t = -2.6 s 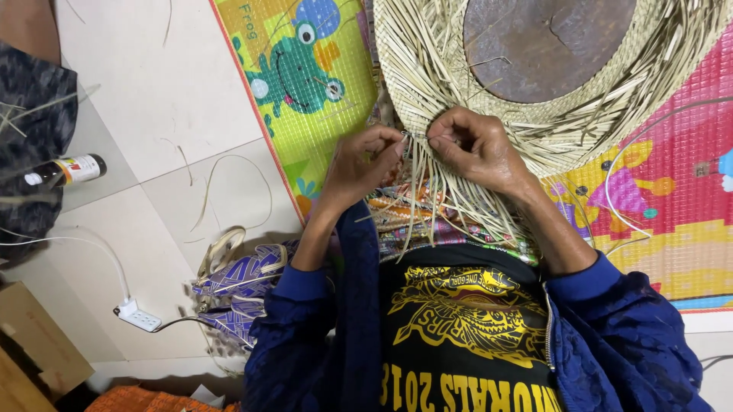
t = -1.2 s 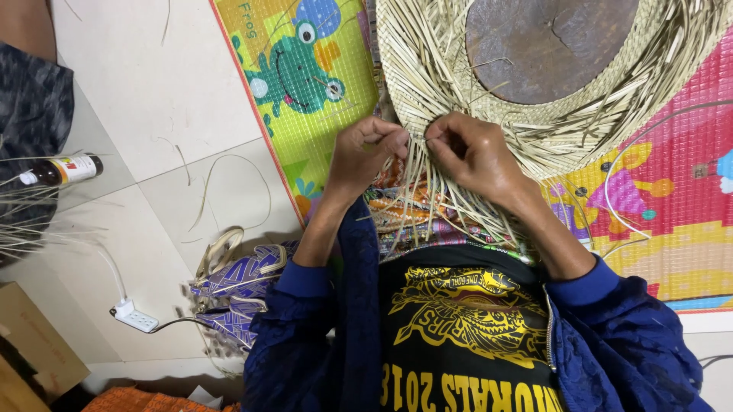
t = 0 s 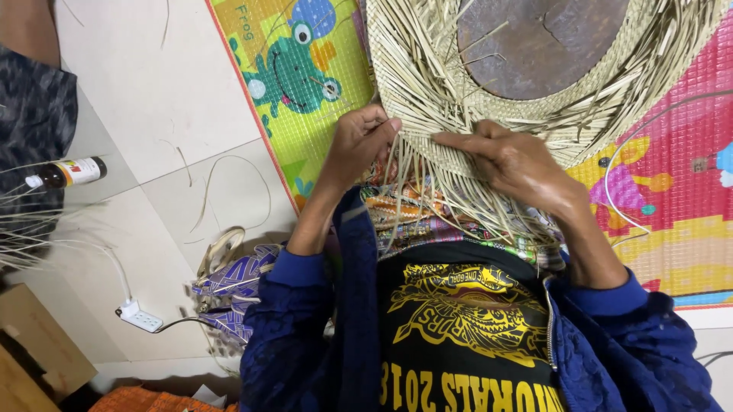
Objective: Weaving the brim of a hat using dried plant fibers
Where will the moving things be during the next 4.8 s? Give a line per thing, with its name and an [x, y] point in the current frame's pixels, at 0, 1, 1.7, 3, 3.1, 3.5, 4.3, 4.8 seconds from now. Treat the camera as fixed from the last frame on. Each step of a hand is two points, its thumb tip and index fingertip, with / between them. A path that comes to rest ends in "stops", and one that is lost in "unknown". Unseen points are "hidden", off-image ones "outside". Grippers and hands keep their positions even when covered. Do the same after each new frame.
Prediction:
left hand: [396, 123]/[393, 135] [407, 135]/[400, 131] [405, 136]/[399, 131] [400, 139]/[392, 136] [404, 140]/[397, 137] [383, 139]/[386, 110] [401, 153]/[399, 144] [405, 142]/[403, 135]
right hand: [477, 153]/[441, 139] [447, 150]/[432, 144] [440, 146]/[424, 149] [445, 144]/[423, 141] [441, 142]/[422, 139] [438, 141]/[433, 142] stops

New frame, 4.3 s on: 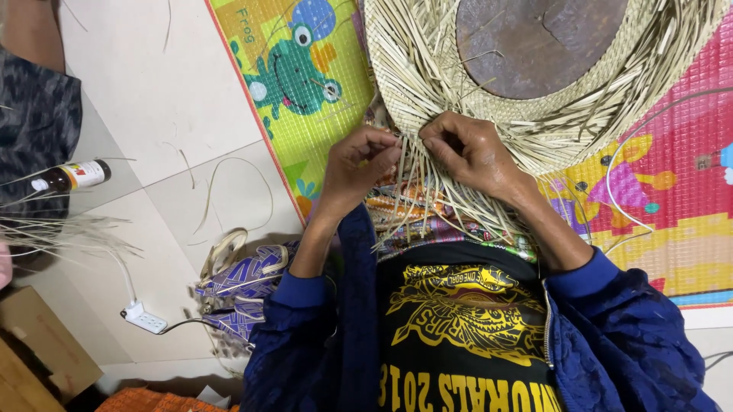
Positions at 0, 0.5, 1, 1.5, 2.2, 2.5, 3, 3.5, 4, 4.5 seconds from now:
left hand: [397, 155]/[396, 146] [402, 143]/[400, 136] [399, 138]/[395, 136] [396, 141]/[395, 134] [404, 128]/[396, 138] [400, 125]/[396, 138] [405, 142]/[399, 136] [410, 144]/[398, 136] [409, 141]/[400, 132] [415, 143]/[412, 125]
right hand: [431, 143]/[429, 142] [432, 144]/[430, 145] [432, 147]/[429, 145] [437, 145]/[422, 136] [449, 151]/[417, 137] [491, 157]/[458, 144] [490, 145]/[466, 125] [450, 153]/[433, 151] [447, 148]/[425, 147] [452, 147]/[431, 151]

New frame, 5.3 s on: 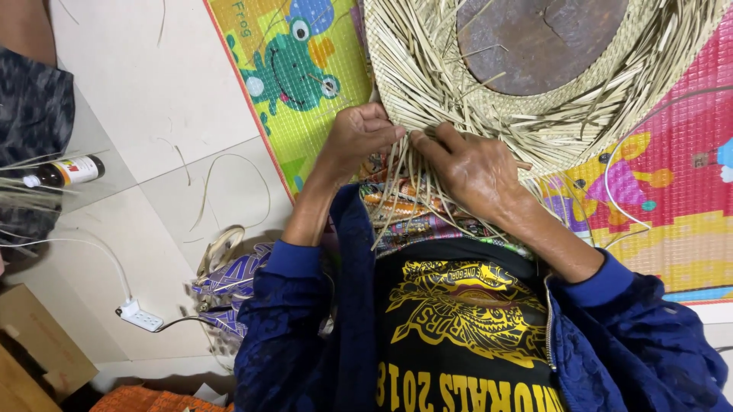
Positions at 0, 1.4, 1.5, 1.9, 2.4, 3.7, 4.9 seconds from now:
left hand: [405, 129]/[398, 126] [409, 132]/[409, 127] [410, 132]/[409, 129] [407, 146]/[400, 137] [403, 142]/[412, 137] stops
right hand: [440, 145]/[421, 143] [444, 141]/[434, 140] [443, 143]/[436, 143] [430, 145]/[428, 142] [436, 144]/[437, 137] stops

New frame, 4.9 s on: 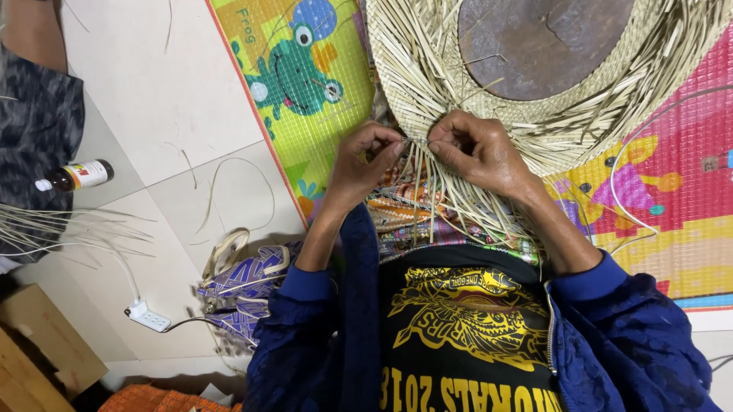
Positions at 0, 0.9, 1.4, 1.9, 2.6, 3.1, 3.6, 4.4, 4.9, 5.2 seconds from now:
woven straw hat: [544, 44] [539, 29] [539, 21] [521, 16] [529, 26] [529, 29] [540, 33] [529, 35] [545, 30] [546, 29]
left hand: [399, 146]/[402, 142] [399, 143]/[410, 123] [398, 144]/[399, 142] [403, 138]/[398, 137] [407, 145]/[400, 148] [406, 141]/[398, 143] [404, 138]/[397, 144] [403, 131]/[401, 138] [358, 120]/[367, 112] [281, 145]/[290, 137]
right hand: [435, 149]/[435, 143] [429, 152]/[430, 147] [434, 144]/[422, 139] [433, 153]/[420, 141] [447, 150]/[424, 144] [446, 161]/[412, 146] [545, 187]/[509, 144] [470, 188]/[464, 151] [426, 214]/[407, 180] [441, 230]/[431, 200]

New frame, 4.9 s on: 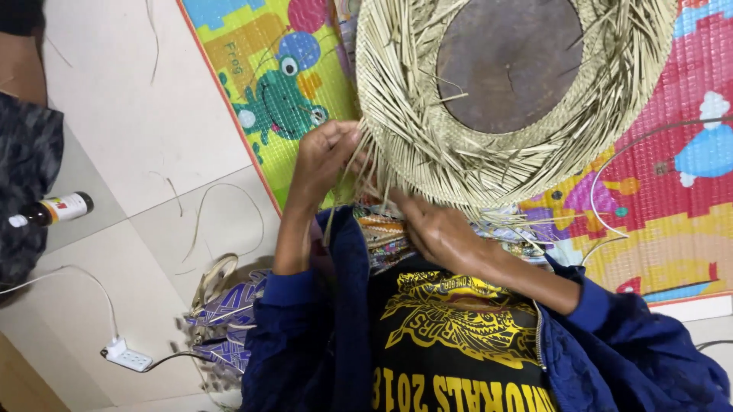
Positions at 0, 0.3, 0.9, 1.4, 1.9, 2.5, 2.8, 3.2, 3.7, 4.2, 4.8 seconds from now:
woven straw hat: [511, 63] [514, 55] [512, 69] [517, 68] [514, 73] [512, 71] [513, 69] [511, 67] [516, 69] [523, 65] [528, 66]
left hand: [356, 133]/[362, 128] [280, 158]/[289, 151] [370, 131]/[370, 120] [381, 133]/[380, 133] [383, 135]/[375, 146] [370, 133]/[378, 135] [368, 132]/[377, 136] [370, 126]/[378, 128] [376, 132]/[379, 138] [348, 128]/[357, 114] [371, 127]/[379, 123]
right hand: [415, 223]/[398, 190] [433, 224]/[424, 199] [416, 156]/[390, 141] [419, 150]/[392, 136] [409, 154]/[391, 144] [406, 145]/[389, 140] [399, 148]/[391, 139] [413, 147]/[391, 139] [411, 147]/[394, 137] [406, 140]/[399, 134] [408, 140]/[404, 134]

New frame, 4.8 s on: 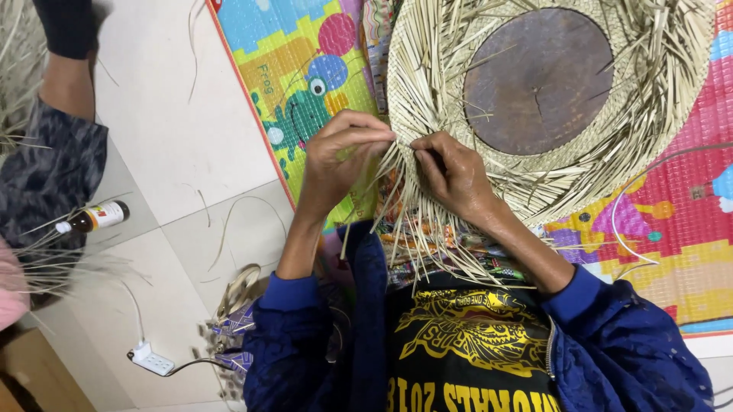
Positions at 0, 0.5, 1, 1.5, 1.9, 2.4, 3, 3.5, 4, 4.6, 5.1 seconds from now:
left hand: [384, 141]/[392, 138] [379, 154]/[382, 150] [387, 147]/[389, 141] [390, 144]/[392, 136] [393, 144]/[394, 135] [399, 143]/[404, 126] [395, 151]/[396, 143] [397, 128]/[391, 118] [392, 131]/[386, 133] [397, 130]/[386, 137] [394, 136]/[393, 144]
right hand: [420, 153]/[416, 148] [420, 154]/[418, 149] [422, 154]/[418, 149] [421, 153]/[417, 150] [421, 155]/[418, 150] [424, 155]/[415, 147] [426, 161]/[409, 143] [433, 175]/[408, 143] [463, 189]/[424, 162] [537, 209]/[526, 182] [450, 182]/[426, 164]

